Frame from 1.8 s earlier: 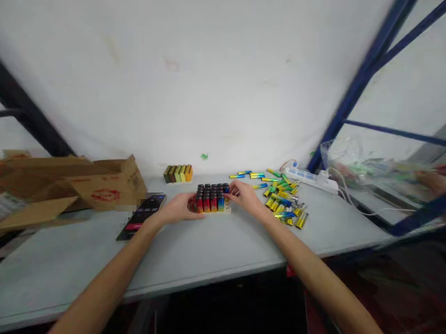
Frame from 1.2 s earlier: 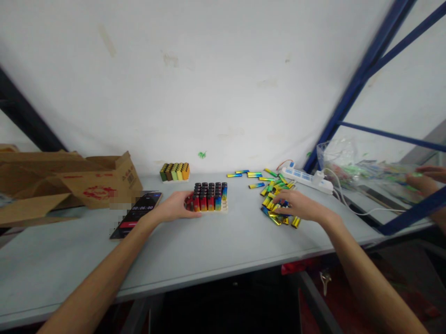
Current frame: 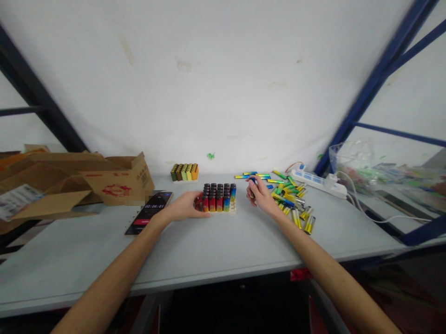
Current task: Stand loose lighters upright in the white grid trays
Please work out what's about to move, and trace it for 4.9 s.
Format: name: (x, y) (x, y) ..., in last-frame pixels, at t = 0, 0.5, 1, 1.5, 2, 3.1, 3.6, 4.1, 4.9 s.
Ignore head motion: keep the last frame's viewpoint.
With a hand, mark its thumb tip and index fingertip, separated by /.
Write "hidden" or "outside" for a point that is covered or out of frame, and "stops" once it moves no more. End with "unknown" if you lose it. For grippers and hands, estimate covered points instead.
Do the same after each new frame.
blue and yellow lighter: (253, 186) (260, 189) (253, 186) (235, 196) stops
blue and yellow lighter: hidden hidden hidden hidden hidden (286, 194) (263, 180) (259, 179) (253, 186)
right hand: (250, 182)/(247, 183) (251, 183)/(259, 194) (249, 185)/(246, 186) (235, 194)/(236, 193) (230, 196)/(235, 197) (283, 198)/(284, 195) (266, 173)/(261, 175) (250, 174)/(258, 187) (247, 183)/(246, 188)

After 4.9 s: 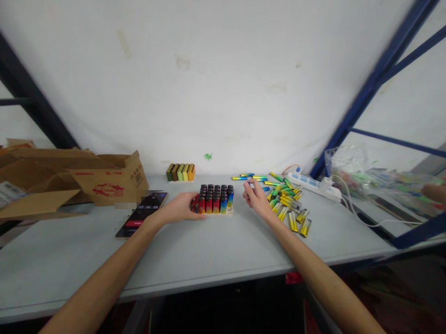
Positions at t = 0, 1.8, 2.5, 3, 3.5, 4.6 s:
blue and yellow lighter: (250, 188) (230, 201) (230, 201) (230, 201) (230, 200) hidden
blue and yellow lighter: hidden (261, 189) (245, 178) (248, 183) (256, 184) (233, 202)
right hand: (244, 185)/(243, 190) (266, 191)/(259, 189) (244, 177)/(243, 178) (246, 180)/(241, 180) (248, 178)/(255, 190) (234, 198)/(235, 193)

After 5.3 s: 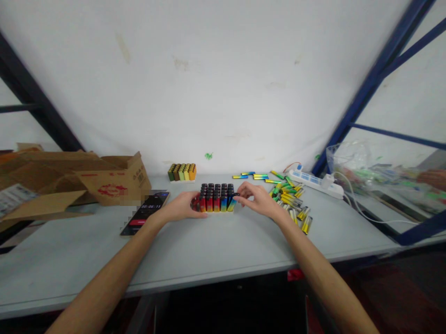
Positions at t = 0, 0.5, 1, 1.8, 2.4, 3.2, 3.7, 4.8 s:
white grid tray of red and blue lighters: (217, 200) (216, 200) (217, 200) (217, 200) (218, 201) (216, 200) (216, 190) (217, 182)
blue and yellow lighter: (231, 201) (230, 203) (231, 204) (231, 204) (232, 203) (230, 204) (230, 192) (229, 183)
blue and yellow lighter: (240, 176) (240, 176) (240, 176) (241, 188) (246, 175) (240, 198) (237, 186) (248, 181)
left hand: (209, 215)/(204, 204) (208, 215)/(202, 205) (208, 215)/(203, 205) (208, 215)/(202, 206) (207, 215)/(202, 206) (210, 214)/(208, 184) (209, 203)/(207, 173) (210, 214)/(208, 197)
right hand: (235, 199)/(239, 197) (230, 204)/(234, 199) (254, 176)/(253, 175) (245, 190)/(242, 187) (248, 171)/(247, 172) (230, 219)/(225, 189) (225, 204)/(225, 181) (244, 176)/(238, 180)

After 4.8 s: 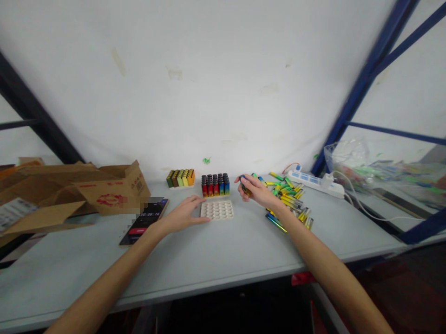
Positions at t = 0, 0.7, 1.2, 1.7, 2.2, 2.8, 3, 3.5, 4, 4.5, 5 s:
white grid tray: (217, 211) (228, 213) (234, 214) (234, 214) (233, 213) stops
blue and yellow lighter: (244, 185) (251, 187) (231, 192) (223, 201) (221, 201) stops
blue and yellow lighter: (255, 192) (255, 192) (255, 192) (255, 192) (255, 192) (251, 192) (249, 192) (249, 186) (254, 185) (252, 185) (226, 202)
left hand: (210, 219)/(207, 202) (218, 226)/(216, 207) (225, 228)/(222, 209) (227, 228)/(220, 213) (225, 226)/(216, 214) stops
right hand: (241, 180)/(236, 184) (242, 183)/(251, 193) (231, 192)/(227, 192) (223, 201)/(223, 198) (227, 202)/(227, 198) (254, 195)/(256, 193) (254, 196)/(256, 194) (249, 183)/(247, 182) (245, 180)/(251, 191) (244, 181)/(247, 189) (225, 200)/(224, 197)

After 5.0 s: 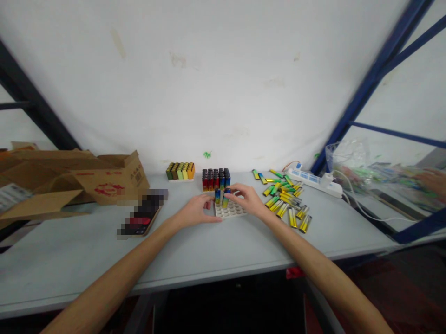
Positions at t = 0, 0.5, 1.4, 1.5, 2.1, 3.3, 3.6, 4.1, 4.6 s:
blue and yellow lighter: (262, 177) (262, 177) (262, 177) (262, 177) (261, 178) (256, 178) (248, 187) (246, 185) (251, 185)
right hand: (226, 195)/(224, 192) (223, 197)/(220, 191) (218, 200)/(221, 191) (217, 202)/(223, 198) (263, 183)/(263, 183) (250, 181)/(251, 177) (242, 176)/(245, 185) (238, 180)/(246, 194) (241, 180)/(248, 192)

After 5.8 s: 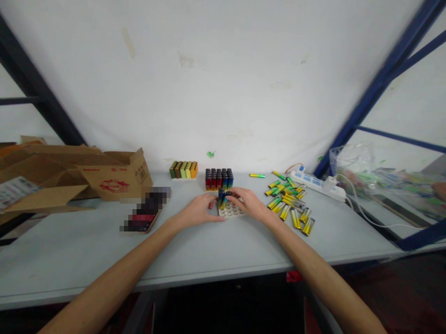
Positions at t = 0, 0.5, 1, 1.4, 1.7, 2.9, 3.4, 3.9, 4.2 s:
blue and yellow lighter: (277, 220) (277, 220) (277, 220) (277, 220) (277, 220) (272, 215) (254, 174) (250, 183) (241, 184)
right hand: (226, 199)/(225, 199) (223, 201)/(226, 202) (224, 210)/(225, 206) (265, 170)/(262, 168) (257, 178)/(253, 174) (270, 217)/(266, 213) (245, 169)/(251, 182) (244, 180)/(248, 190) (237, 183)/(236, 182)

